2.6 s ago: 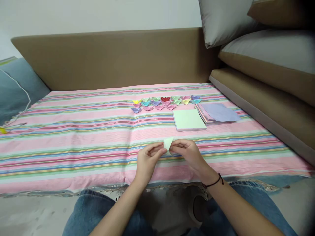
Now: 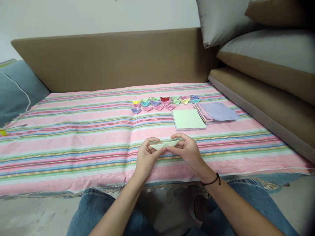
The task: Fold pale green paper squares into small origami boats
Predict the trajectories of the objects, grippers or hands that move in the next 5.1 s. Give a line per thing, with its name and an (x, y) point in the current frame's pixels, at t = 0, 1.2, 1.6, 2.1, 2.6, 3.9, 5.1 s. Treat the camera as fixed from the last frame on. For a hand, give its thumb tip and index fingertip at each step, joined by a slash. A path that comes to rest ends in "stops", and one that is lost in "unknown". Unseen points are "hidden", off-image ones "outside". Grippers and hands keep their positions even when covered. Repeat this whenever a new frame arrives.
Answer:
pale green origami boat: (164, 145) (165, 143) (166, 146) (165, 145) (165, 152) stops
left hand: (167, 148)/(160, 141) (161, 145)/(147, 140) (166, 151)/(155, 139) (164, 149)/(156, 142) (164, 155)/(165, 150) (165, 156)/(168, 150) (166, 153)/(168, 154)
right hand: (168, 148)/(172, 139) (172, 145)/(180, 133) (170, 149)/(179, 137) (172, 148)/(176, 138) (174, 152)/(170, 154) (171, 156)/(167, 156) (171, 152)/(166, 151)

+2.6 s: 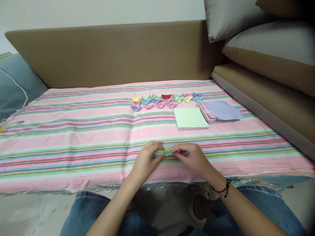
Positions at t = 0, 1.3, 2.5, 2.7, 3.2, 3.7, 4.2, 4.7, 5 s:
pale green origami boat: (165, 152) (167, 154) (168, 152) (168, 153) (165, 145) stops
left hand: (165, 155)/(166, 150) (166, 156)/(168, 150) (167, 153)/(168, 154) (168, 150)/(167, 153) (169, 145)/(166, 150) (169, 145)/(167, 149) (168, 145)/(166, 149) (166, 145)/(165, 148) (165, 146)/(164, 148)
right hand: (175, 152)/(171, 154) (171, 156)/(167, 156) (171, 152)/(167, 151) (172, 148)/(169, 144) (170, 145)/(168, 138) (168, 149)/(167, 138) (170, 149)/(169, 137) (170, 148)/(170, 137) (172, 147)/(172, 136)

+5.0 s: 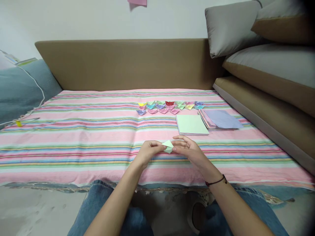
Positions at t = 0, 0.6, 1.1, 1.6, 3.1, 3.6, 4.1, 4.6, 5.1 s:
left hand: (168, 147)/(166, 150) (162, 142)/(164, 144) (165, 144)/(165, 145) (164, 143)/(164, 144) (169, 145)/(169, 146) (167, 142)/(167, 144) (168, 148)/(170, 151) (175, 150)/(167, 142) (176, 152)/(166, 141)
right hand: (174, 149)/(174, 139) (176, 146)/(177, 138) (177, 144)/(181, 138) (176, 145)/(178, 138) (174, 147)/(175, 138) (174, 146)/(173, 137) (170, 148)/(171, 142) (173, 146)/(176, 146) (173, 145)/(177, 150)

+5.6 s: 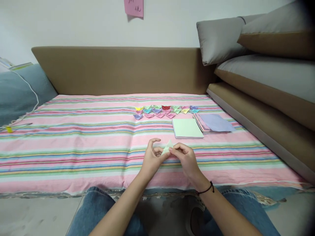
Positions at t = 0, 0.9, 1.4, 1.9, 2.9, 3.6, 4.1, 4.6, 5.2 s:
pale green origami boat: (167, 148) (169, 149) (168, 146) (167, 148) (163, 148) (183, 109) (182, 112) (181, 112) (180, 113)
left hand: (172, 152)/(161, 142) (167, 149)/(168, 148) (166, 149)/(167, 150) (165, 149)/(166, 152) (162, 145)/(162, 150) (180, 109)/(180, 111) stops
right hand: (170, 147)/(174, 153) (174, 144)/(173, 147) (167, 152)/(168, 140) (167, 155)/(168, 138) (173, 142)/(172, 139) (193, 129)/(187, 130) (187, 132)/(182, 130) (186, 132)/(181, 131) (184, 133)/(178, 134)

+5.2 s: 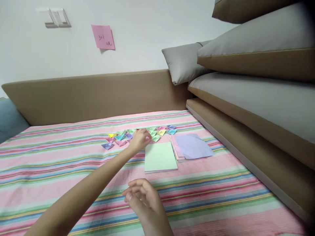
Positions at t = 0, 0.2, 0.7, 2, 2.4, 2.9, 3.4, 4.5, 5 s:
pale green paper square: (160, 157) (160, 157) (161, 156) (130, 192) (125, 231) (128, 223) (132, 216) (134, 212) (135, 213)
left hand: (151, 139)/(152, 140) (156, 167)/(156, 153) (157, 176)/(157, 158) (114, 221)/(121, 217) outside outside (107, 232)/(111, 214) outside/(135, 222) outside/(136, 221)
right hand: (127, 193)/(128, 187) (123, 194)/(123, 192) (118, 196)/(118, 195) (157, 184)/(156, 185) (145, 213)/(143, 205) outside/(133, 234) (142, 226)/outside (144, 211)/(152, 222) (146, 211)/(146, 205)

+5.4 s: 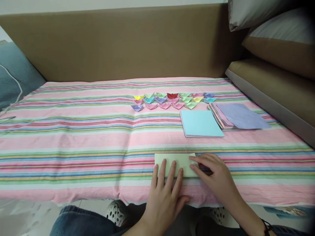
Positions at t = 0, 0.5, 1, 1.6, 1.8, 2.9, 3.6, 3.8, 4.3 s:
pale green paper square: (176, 165) (176, 164) (175, 164) (176, 164) (176, 164) (176, 163) (177, 165) (177, 166) (179, 158)
left hand: (186, 197)/(184, 170) (187, 196)/(184, 169) (186, 194)/(184, 168) (185, 195)/(184, 169) (186, 195)/(184, 169) (181, 202)/(181, 174) (164, 194)/(166, 177) (157, 188)/(159, 178) (160, 166)/(149, 138)
right hand: (192, 164)/(189, 159) (192, 164)/(189, 158) (193, 163)/(194, 150) (192, 163)/(191, 154) (192, 163)/(191, 154) (193, 190)/(186, 178) (204, 181)/(204, 188) (198, 181)/(199, 182) (195, 162)/(190, 166)

